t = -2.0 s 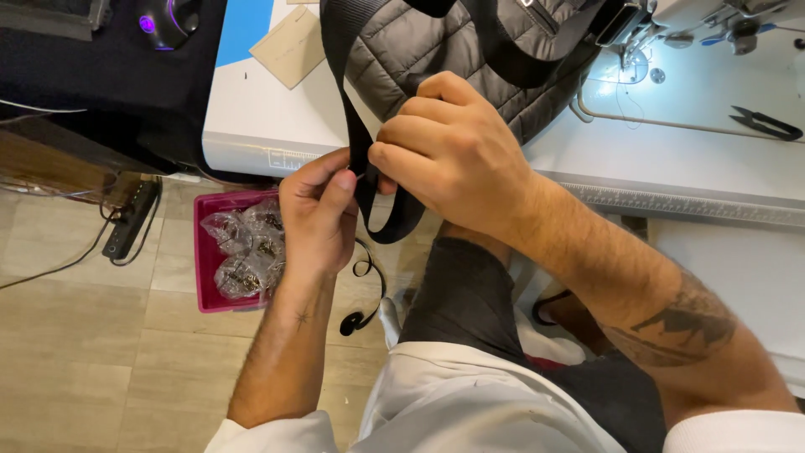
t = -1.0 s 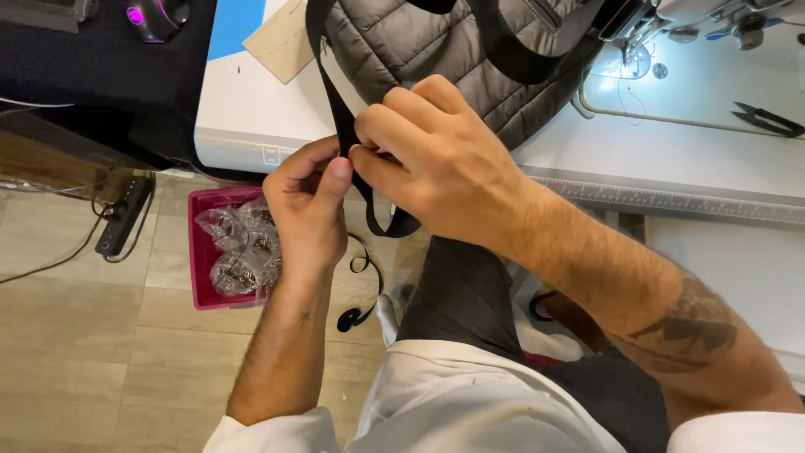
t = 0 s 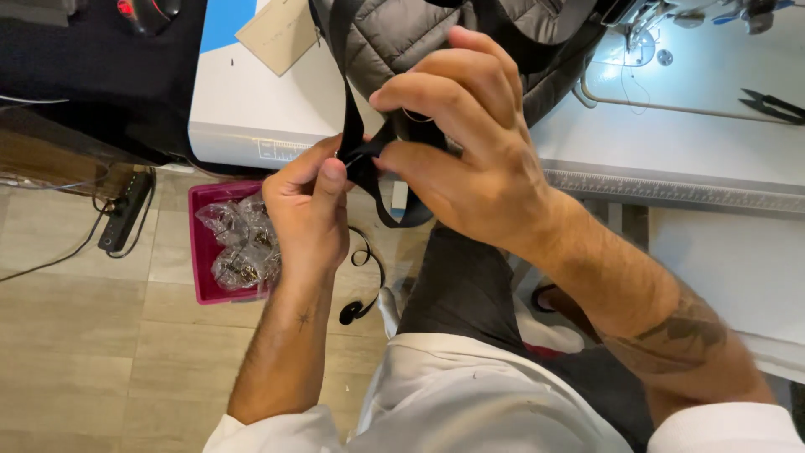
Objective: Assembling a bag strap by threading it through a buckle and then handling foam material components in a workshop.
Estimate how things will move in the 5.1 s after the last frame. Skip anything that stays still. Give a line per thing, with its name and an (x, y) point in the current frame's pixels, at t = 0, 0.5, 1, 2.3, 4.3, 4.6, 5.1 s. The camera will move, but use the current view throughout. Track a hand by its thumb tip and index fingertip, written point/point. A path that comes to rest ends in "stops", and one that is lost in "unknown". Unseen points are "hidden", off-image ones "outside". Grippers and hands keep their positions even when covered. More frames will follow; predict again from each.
black bag strap with metal buckle: (356, 151) (368, 136) (365, 161) hidden hidden hidden hidden
left hand: (334, 166)/(357, 140) (362, 160)/(337, 122) (381, 210)/(351, 164) (693, 220)/(706, 209) outside outside outside
right hand: (374, 133)/(392, 156) (418, 155)/(420, 178) (499, 284)/(499, 270) (711, 449)/(701, 446) outside outside outside

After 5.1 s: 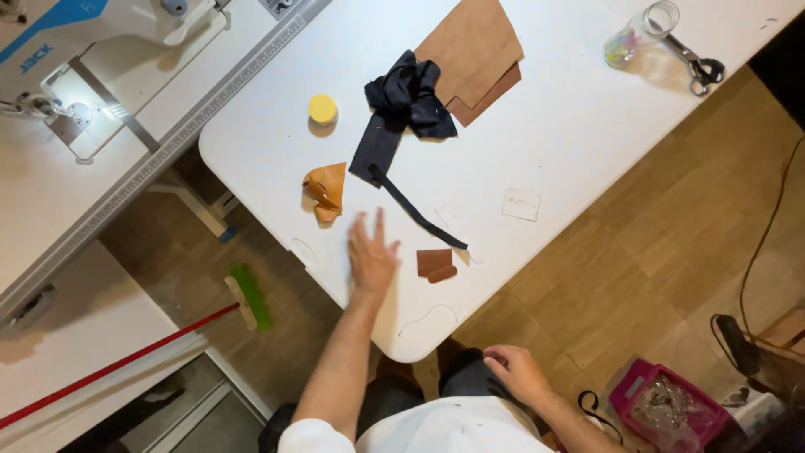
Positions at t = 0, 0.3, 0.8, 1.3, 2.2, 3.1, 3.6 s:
orange-tan leather scrap: (324, 191) (344, 209) (472, 315) (525, 326) outside hidden hidden
left hand: (400, 241)/(378, 208) (331, 210)/(338, 200) (400, 141)/(400, 115) (519, 352)/(535, 301) outside (606, 269)/(597, 249) (719, 24)/outside
right hand: (486, 358)/(483, 354) (450, 337)/(446, 332) (461, 317)/(464, 328) (531, 320)/(511, 310) (542, 338)/(542, 339) (685, 307)/(674, 297) outside

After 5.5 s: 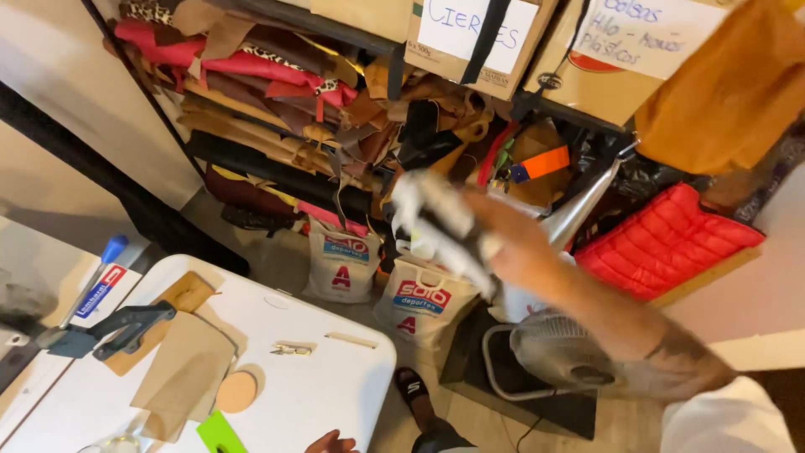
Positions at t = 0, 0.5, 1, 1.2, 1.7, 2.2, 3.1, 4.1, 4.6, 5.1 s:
rounded green foam sheet: outside outside outside outside outside outside outside (277, 368) (277, 368) (285, 364)
rectangular green foam pieces: outside outside outside outside outside outside outside (319, 264) (342, 356) (396, 374)
long green foam strip: (220, 435) (220, 435) (220, 435) (220, 435) (220, 435) outside outside (395, 324) (348, 322) (414, 430)

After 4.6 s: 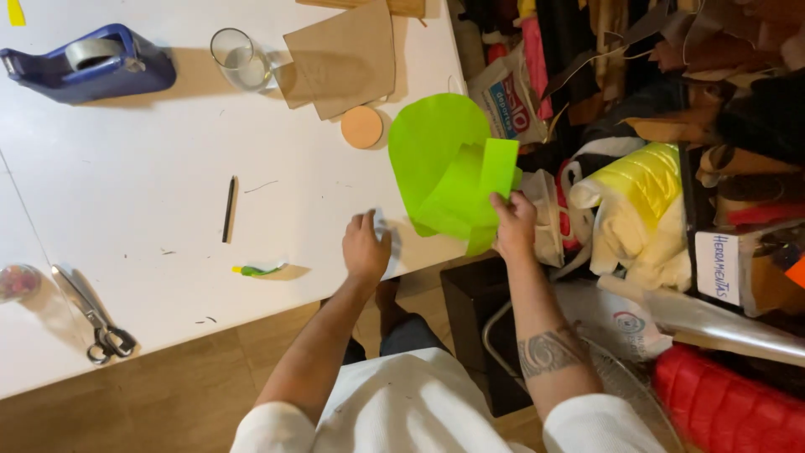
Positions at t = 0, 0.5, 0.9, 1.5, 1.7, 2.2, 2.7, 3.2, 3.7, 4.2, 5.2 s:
rounded green foam sheet: (434, 148) (447, 162) (407, 233) (320, 245) (316, 238) (339, 258) (400, 223) (457, 231) (440, 259) (582, 304) (510, 241)
rectangular green foam pieces: (463, 201) (493, 268) (437, 241) (445, 233) (452, 280) (385, 187) (414, 181) (461, 172) (464, 189) (598, 289) hidden
long green foam strip: (496, 182) (462, 318) (454, 257) (416, 278) (408, 316) (423, 315) (436, 313) (429, 329) (433, 326) (542, 341) hidden
left hand: (387, 235)/(371, 213) (403, 190)/(371, 150) (370, 255)/(320, 203) (291, 280)/(256, 236) (283, 273)/(267, 242) (296, 287)/(289, 292) (393, 259)/(368, 206) (414, 267)/(406, 210) (401, 278)/(398, 259) (504, 267)/(504, 255) (516, 248)/(518, 238)
right hand: (490, 196)/(493, 205) (510, 278)/(508, 264) (449, 244)/(441, 232) (462, 257)/(454, 231) (470, 273)/(427, 238) (388, 231)/(379, 217) (406, 222)/(412, 216) (426, 234)/(421, 223) (436, 265)/(433, 248) (573, 314)/(577, 315) (532, 251)/(531, 258)

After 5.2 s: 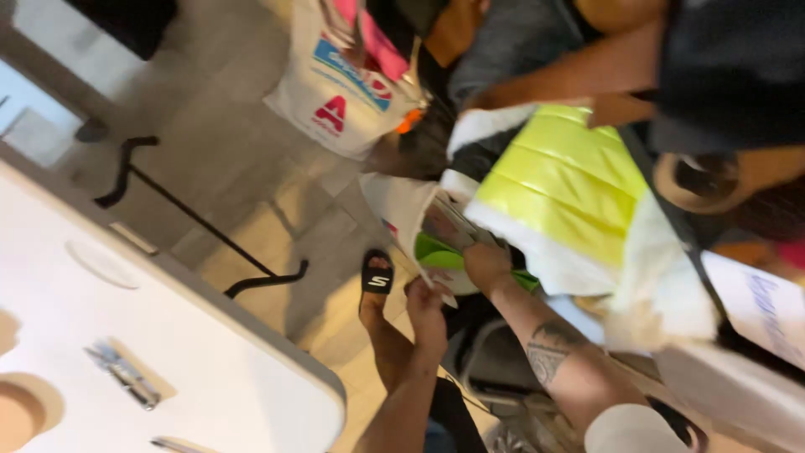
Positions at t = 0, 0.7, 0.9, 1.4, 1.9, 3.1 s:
rounded green foam sheet: (440, 255) (476, 253) stops
beige pattern sheets: outside outside outside outside outside (21, 313)
left hand: (439, 289)/(435, 273) outside outside outside outside outside
right hand: (474, 260)/(476, 270) (460, 286)/(461, 273) (407, 347)/(401, 335) outside outside/(218, 400) (45, 341)/(72, 320)

